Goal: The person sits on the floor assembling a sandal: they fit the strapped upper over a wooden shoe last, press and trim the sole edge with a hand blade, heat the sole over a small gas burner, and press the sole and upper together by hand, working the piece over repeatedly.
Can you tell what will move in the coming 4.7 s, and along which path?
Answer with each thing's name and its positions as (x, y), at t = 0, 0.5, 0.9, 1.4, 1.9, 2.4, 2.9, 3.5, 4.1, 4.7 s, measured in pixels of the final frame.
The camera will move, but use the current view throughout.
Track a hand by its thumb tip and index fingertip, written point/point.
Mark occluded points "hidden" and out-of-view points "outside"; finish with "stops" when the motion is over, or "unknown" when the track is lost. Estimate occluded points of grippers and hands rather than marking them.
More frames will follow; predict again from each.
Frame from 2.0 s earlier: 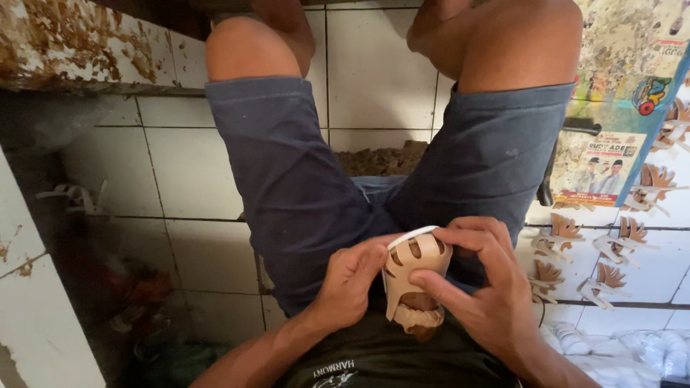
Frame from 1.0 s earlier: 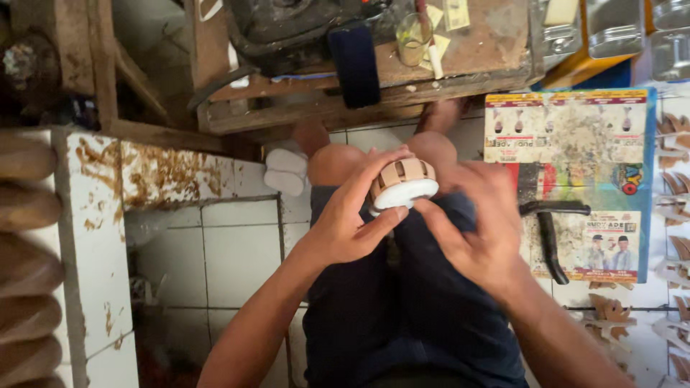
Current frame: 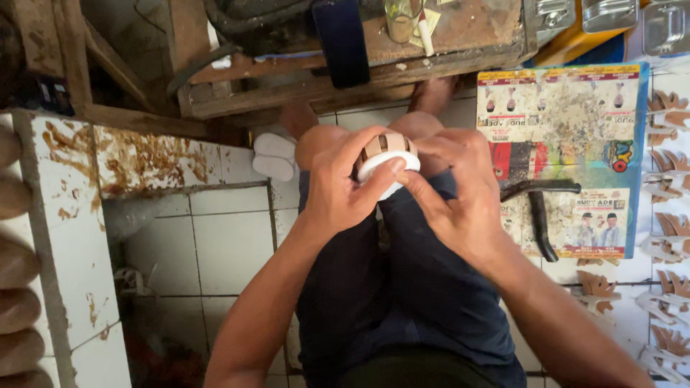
tan sandal with white sole on a wooden last: (387, 162) (366, 219) (391, 231) (389, 227) (440, 223) (393, 197) (381, 182) (372, 169) (385, 178) (387, 176)
black T-shaped cobbler's hammer: (538, 203) (538, 203) (538, 203) (538, 203) (538, 203) (538, 203) (522, 155) (450, 129) (480, 177) (488, 206)
left hand: (396, 163)/(384, 131) (329, 219)/(342, 162) (390, 245)/(389, 180) (397, 243)/(389, 181) (396, 185)/(407, 171) (365, 182)/(384, 144) (366, 172)/(375, 141) (365, 157)/(376, 135) (369, 157)/(380, 138) (360, 150)/(374, 135)
right hand: (412, 178)/(430, 156) (380, 278)/(390, 219) (427, 228)/(423, 187) (438, 221)/(421, 187) (461, 252)/(447, 171) (482, 164)/(502, 135) (519, 153)/(510, 144) (419, 171)/(405, 159) (439, 207)/(426, 190) (454, 220)/(441, 202)

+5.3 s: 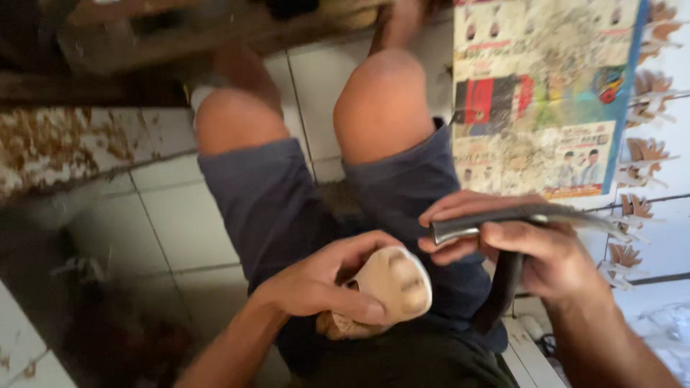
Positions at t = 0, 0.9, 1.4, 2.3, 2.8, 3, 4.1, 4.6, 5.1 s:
tan sandal with white sole on a wooden last: (383, 291) (360, 225) (350, 216) (349, 210) (344, 205) (344, 204) (344, 205) (351, 206) (363, 206)
black T-shaped cobbler's hammer: (517, 228) (432, 114) (433, 168) (452, 233) (435, 217) (425, 196) (411, 147) (419, 124) (437, 101)
left hand: (376, 299)/(399, 250) (372, 229)/(370, 198) (341, 191)/(360, 178) (336, 184)/(356, 175) (346, 196)/(355, 177) (346, 193)/(355, 175) (348, 190)/(355, 172) (368, 210)/(360, 184) (386, 227)/(366, 191)
right hand: (499, 228)/(450, 217) (430, 198)/(401, 184) (418, 224)/(399, 201) (422, 255)/(410, 231) (399, 245)/(386, 223) (395, 231)/(384, 211) (404, 202)/(389, 181) (427, 194)/(401, 175) (428, 186)/(401, 171)

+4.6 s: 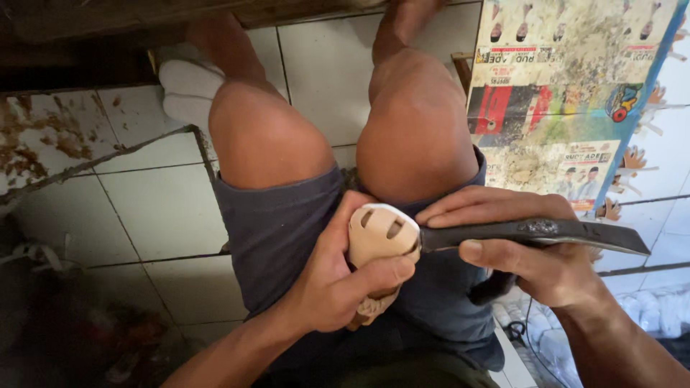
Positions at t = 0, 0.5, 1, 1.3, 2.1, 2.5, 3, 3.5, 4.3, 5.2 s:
tan sandal with white sole on a wooden last: (382, 257) (394, 255) (406, 262) (391, 287) outside outside outside outside (415, 359) (360, 247)
black T-shaped cobbler's hammer: (528, 234) (548, 212) (545, 197) (548, 177) outside outside outside outside (614, 353) (510, 250)
left hand: (404, 266)/(390, 228) (422, 284)/(396, 236) (426, 286)/(400, 239) (408, 306)/(375, 255) outside/(212, 311) outside/(152, 355) outside outside outside/(379, 250) (367, 246)/(373, 191)
right hand: (472, 253)/(441, 224) (479, 249)/(445, 224) (454, 255)/(420, 236) (472, 245)/(449, 235) outside/(526, 321) outside/(531, 360) outside/(527, 386) outside (543, 346)/(502, 299) (433, 256)/(413, 230)

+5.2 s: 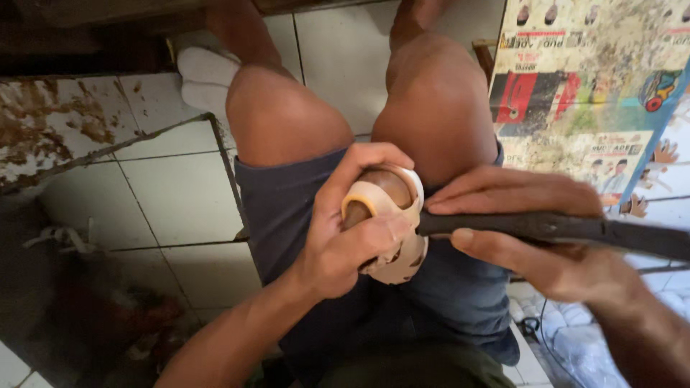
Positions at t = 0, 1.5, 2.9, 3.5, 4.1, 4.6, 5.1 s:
tan sandal with white sole on a wooden last: (386, 224) (470, 273) (481, 368) (406, 185) (400, 218) (401, 334) (440, 301)
black T-shaped cobbler's hammer: (544, 230) (557, 133) (546, 142) stops
left hand: (393, 223)/(400, 168) (506, 365)/(471, 205) outside/(528, 348) (411, 224)/(396, 117) (400, 244)/(397, 171) (375, 343)/(462, 232) (484, 382)/(462, 303)
right hand: (460, 236)/(438, 210) (548, 138)/(566, 112) outside/(473, 282) (432, 229)/(507, 92) (415, 219)/(422, 135) (467, 300)/(451, 187) (431, 279)/(504, 270)

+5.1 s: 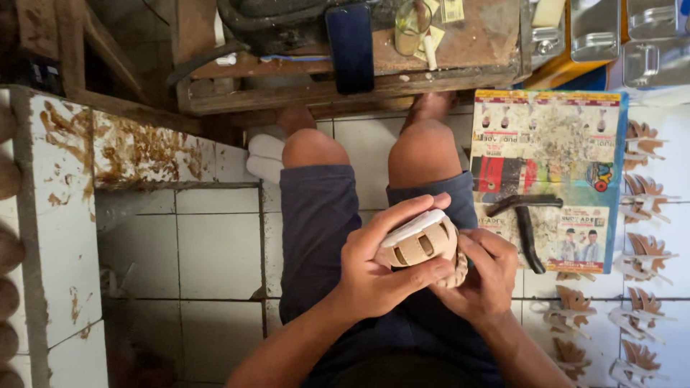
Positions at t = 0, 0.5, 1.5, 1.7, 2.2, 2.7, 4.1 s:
tan sandal with white sole on a wooden last: (423, 244) (449, 257) (607, 204) (602, 209) (609, 204) (569, 134) (230, 247)
left hand: (445, 267)/(425, 202) (444, 287)/(425, 220) (465, 259)/(470, 211) (458, 252)/(467, 215) (449, 245)/(462, 219) (494, 219)/(458, 137) (216, 304)/(195, 210)
right hand: (423, 262)/(465, 235) (458, 277)/(481, 254) (592, 215)/(611, 232) (596, 221)/(609, 230) (617, 210)/(600, 215) (597, 177)/(549, 166) (332, 191)/(309, 175)

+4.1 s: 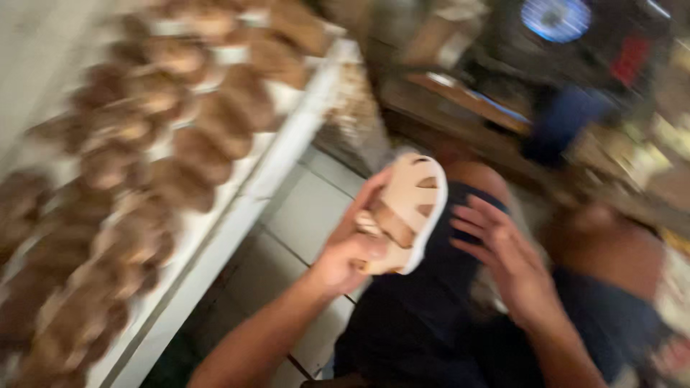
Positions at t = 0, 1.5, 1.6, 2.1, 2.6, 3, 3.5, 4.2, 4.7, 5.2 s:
tan sandal with white sole on a wooden last: (404, 213) (40, 162) (40, 162) hidden hidden hidden hidden hidden hidden hidden
tan strapped upper on a wooden last, without sole: hidden outside outside (315, 208) (619, 173) (645, 161) (653, 161) (639, 155) (607, 153) (637, 45)
loose white sandal sole: (393, 175) (393, 175) (393, 175) (393, 175) (403, 168) (397, 176) (437, 122) outside outside outside
left hand: (377, 247)/(392, 170) (37, 193)/outside outside (321, 218)/(329, 150) (404, 171)/(405, 160) (397, 172)/(394, 171) (404, 185)/(405, 183) outside outside outside
right hand: (503, 227)/(475, 202) (481, 191)/(498, 169) (485, 193)/(502, 168) (343, 261)/(339, 195) (678, 150)/(606, 154) outside/(638, 132) outside/(659, 125) outside/(648, 123) (659, 130)/(613, 120) outside/(648, 4)

